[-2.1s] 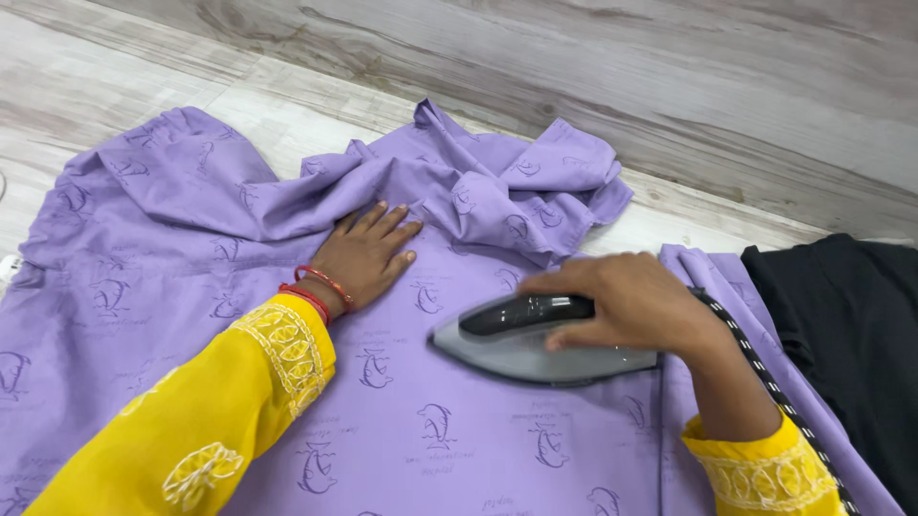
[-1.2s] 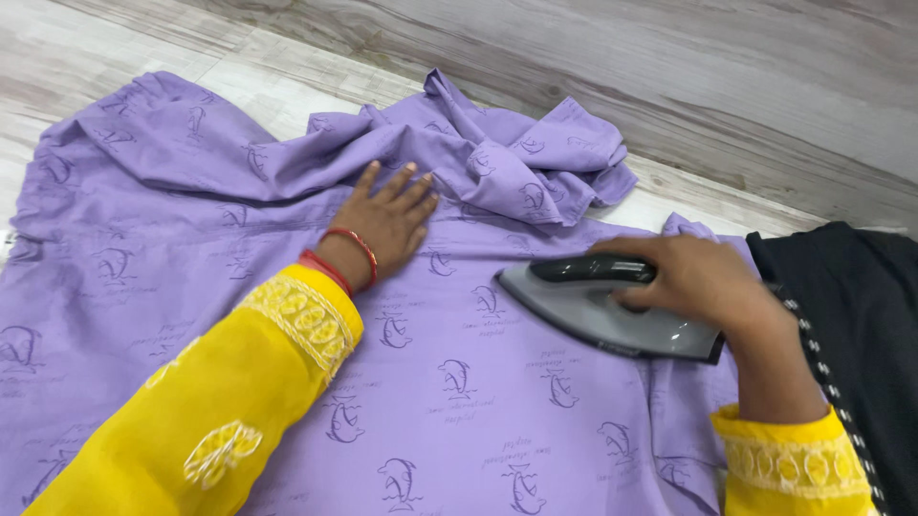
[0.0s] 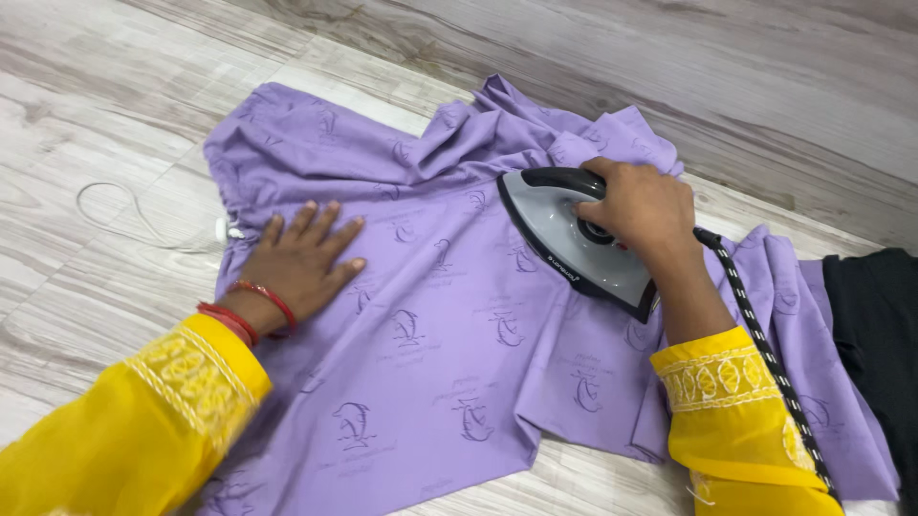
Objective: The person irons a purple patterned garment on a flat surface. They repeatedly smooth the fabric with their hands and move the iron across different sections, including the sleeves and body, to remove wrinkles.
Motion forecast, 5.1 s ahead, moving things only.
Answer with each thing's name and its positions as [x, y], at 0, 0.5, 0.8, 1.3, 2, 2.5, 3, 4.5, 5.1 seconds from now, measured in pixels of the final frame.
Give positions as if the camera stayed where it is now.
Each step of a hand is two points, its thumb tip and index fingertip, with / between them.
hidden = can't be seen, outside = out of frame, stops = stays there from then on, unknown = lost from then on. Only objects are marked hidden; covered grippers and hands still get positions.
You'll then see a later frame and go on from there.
grey and black electric iron: [581, 241] [625, 308] [619, 324] [494, 251] [265, 437] [646, 264] [692, 326] [833, 228] [833, 228]
purple patterned drawstring trousers: [452, 301] [448, 285] [425, 280] [425, 280] [425, 280] [425, 280] [446, 295] [316, 281] [318, 257]
left hand: [370, 270]/[364, 219] [325, 211]/[326, 165] [437, 336]/[448, 279] [446, 378]/[463, 328] [291, 228]/[287, 185] [321, 220]/[300, 166] [439, 275]/[445, 267] [485, 474]/[514, 450] [436, 236]/[444, 201]
right hand: [575, 215]/[580, 176] [636, 307]/[615, 259] [641, 334]/[611, 282] [494, 243]/[484, 186] [328, 479]/[247, 455] [623, 232]/[630, 189] [673, 307]/[669, 240] [591, 245]/[602, 208] [594, 181]/[610, 147]

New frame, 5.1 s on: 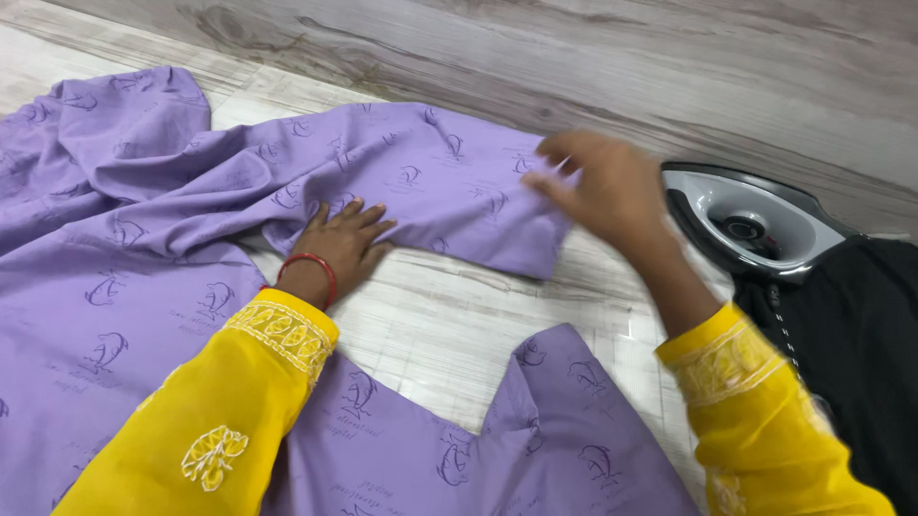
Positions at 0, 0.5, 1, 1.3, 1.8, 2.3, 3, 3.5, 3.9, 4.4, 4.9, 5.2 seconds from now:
grey and black electric iron: [749, 219] [749, 219] [749, 219] [749, 219] [680, 204] [463, 216] [690, 256] [727, 247] [582, 278] [572, 279] [523, 199] [555, 332]
purple patterned drawstring trousers: [237, 287] [274, 308] [334, 327] [347, 293] [285, 270] [285, 270] [287, 290] [368, 309] [326, 310] [311, 307] [293, 302] [293, 302]
left hand: [388, 254]/[395, 218] [338, 219]/[331, 205] [436, 268]/[432, 258] [381, 224]/[362, 188] [435, 250]/[425, 209] [413, 221]/[400, 185] [488, 275]/[475, 228] [715, 382]/[712, 330] [589, 432]/[602, 415] [437, 328]/[444, 316] [400, 275]/[400, 241] [383, 265]/[379, 230]
right hand: [531, 189]/[544, 155] [618, 118]/[606, 118] [762, 281]/[753, 245] [679, 248]/[686, 224] [672, 228]/[684, 171] [445, 178]/[434, 149] [692, 229]/[691, 181] [717, 227]/[719, 156] [581, 251]/[547, 206] [579, 275]/[529, 231] [499, 170]/[499, 134] [578, 328]/[516, 291]

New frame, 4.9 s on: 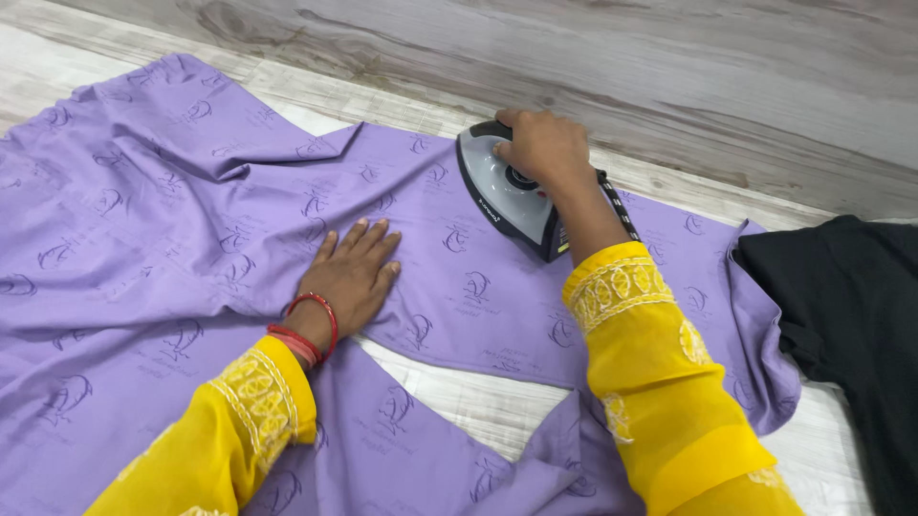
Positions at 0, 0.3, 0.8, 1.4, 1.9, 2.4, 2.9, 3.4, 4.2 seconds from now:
grey and black electric iron: [514, 189] [541, 330] [696, 245] [569, 272] [590, 261] [573, 251] [546, 200] [478, 275] [523, 183]
purple patterned drawstring trousers: [280, 294] [280, 294] [310, 299] [352, 312] [313, 314] [327, 324] [329, 320] [335, 334] [327, 331]
left hand: [392, 269]/[393, 234] [374, 259]/[371, 223] [536, 378]/[552, 308] [668, 473]/[679, 450] [487, 352]/[486, 343] [511, 405]/[514, 393] [440, 346]/[459, 292] [488, 450]/[523, 402] [312, 225]/[294, 186]
right hand: [493, 160]/[492, 123] [571, 325]/[507, 286] [694, 217]/[709, 177] [562, 242]/[565, 197] [579, 244]/[566, 199] [572, 248]/[554, 208] [529, 156]/[555, 141] [480, 272]/[441, 231] [510, 153]/[521, 119]

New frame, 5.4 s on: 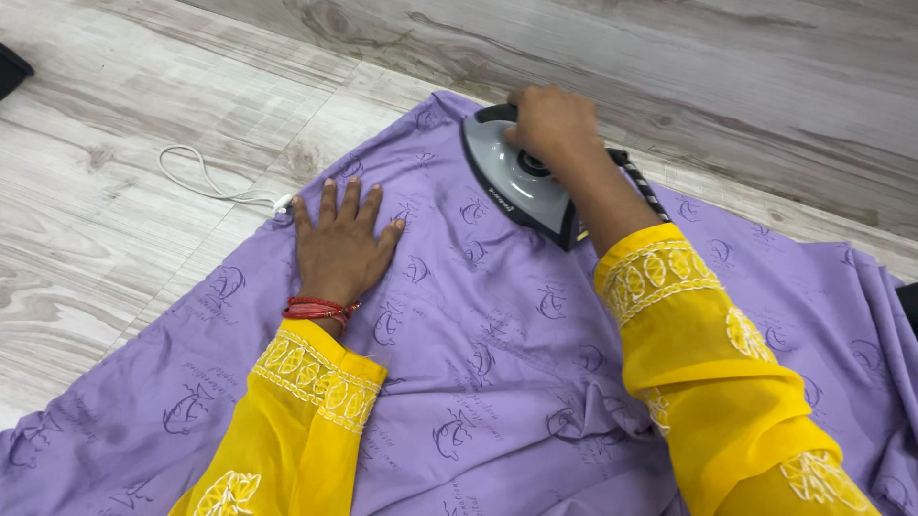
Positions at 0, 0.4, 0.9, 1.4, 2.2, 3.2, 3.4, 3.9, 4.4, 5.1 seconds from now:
grey and black electric iron: [524, 175] [607, 169] [396, 214] [447, 158] [611, 186] [675, 266] [702, 220] [694, 316] [654, 238] [763, 275]
purple patterned drawstring trousers: [459, 344] [459, 344] [459, 344] [459, 344] [459, 344] [459, 344] [459, 344] [459, 344] [459, 344] [446, 304]
left hand: [400, 224]/[375, 185] [376, 209]/[344, 174] [324, 192]/[299, 157] [351, 215]/[326, 178] [378, 206]/[360, 174] [476, 196]/[475, 164] [475, 195]/[473, 163] [470, 196]/[470, 164] [462, 193]/[460, 161] [601, 305]/[602, 253]
right hand: [511, 137]/[515, 109] [580, 141]/[586, 99] [358, 176]/[350, 137] [428, 118]/[428, 90] [597, 153]/[606, 117] [664, 265]/[634, 223] [682, 176]/[707, 156] [716, 319]/[698, 267] [654, 233]/[650, 183] [777, 249]/[789, 209]

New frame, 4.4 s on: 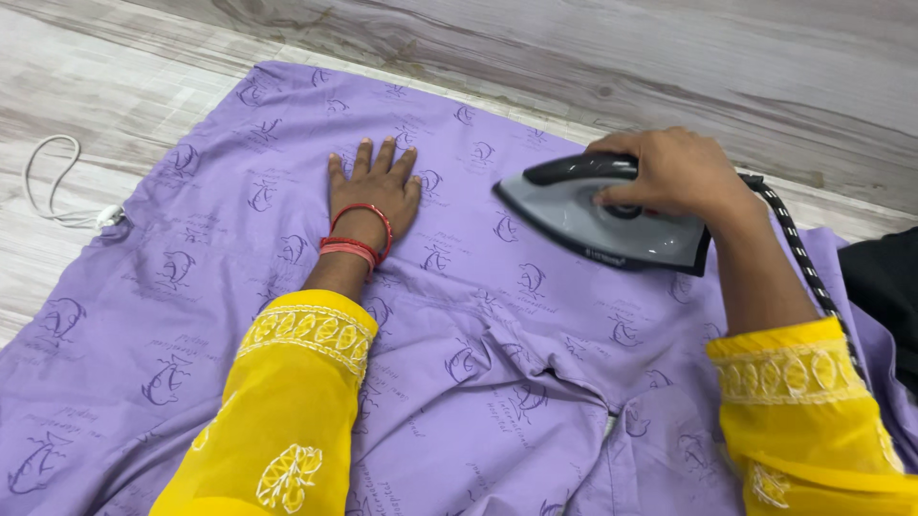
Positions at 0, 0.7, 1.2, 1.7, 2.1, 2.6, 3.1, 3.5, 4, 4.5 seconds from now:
grey and black electric iron: [605, 212] [709, 239] [650, 269] [651, 200] [657, 212] [743, 222] [703, 293] [766, 244] [759, 273] [730, 225]
purple patterned drawstring trousers: [423, 315] [396, 295] [381, 297] [381, 281] [396, 280] stops
left hand: [413, 182]/[408, 149] [559, 283]/[558, 231] [409, 226]/[395, 175] [360, 219]/[350, 172] [546, 213]/[536, 176] [555, 223]/[544, 187] [536, 215]/[529, 180] [537, 213]/[527, 171] [615, 269]/[616, 230] [609, 266]/[610, 226]
right hand: [604, 207]/[597, 158] [720, 213]/[728, 174] [641, 256]/[626, 190] [641, 173]/[637, 126] [650, 201]/[630, 159] [748, 199]/[764, 161] [727, 298]/[676, 244] [761, 220]/[763, 185] [771, 267]/[746, 221] [729, 191]/[754, 166]

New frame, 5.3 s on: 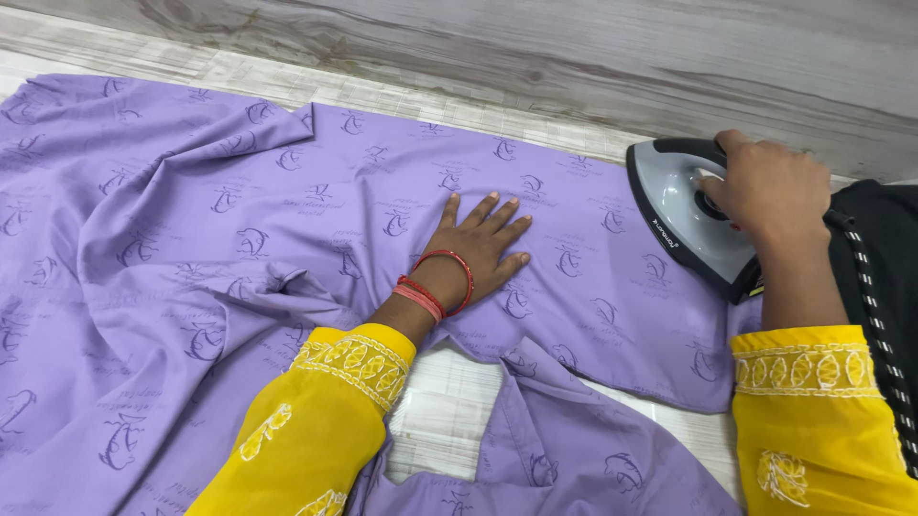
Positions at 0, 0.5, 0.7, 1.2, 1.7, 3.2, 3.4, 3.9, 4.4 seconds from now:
grey and black electric iron: [696, 212] [733, 225] [872, 113] [896, 130] [770, 110] [758, 165] stops
purple patterned drawstring trousers: [280, 287] [280, 287] [280, 287] [321, 272] [304, 274] [255, 302] [254, 303] [391, 355] [421, 331]
left hand: [524, 259]/[528, 217] [519, 262]/[523, 220] [512, 262]/[518, 219] [577, 374]/[598, 312] [475, 240]/[468, 226] [392, 345]/[396, 245] [402, 298]/[384, 233] [678, 462]/[692, 398] [581, 371]/[588, 337]
right hand: [697, 182]/[723, 148] [752, 218]/[766, 198] [860, 148]/[915, 113] [837, 182]/[907, 155] [728, 166]/[755, 150] [595, 212]/[609, 173] [610, 208]/[612, 190] [590, 230]/[573, 193] [548, 217]/[560, 178]

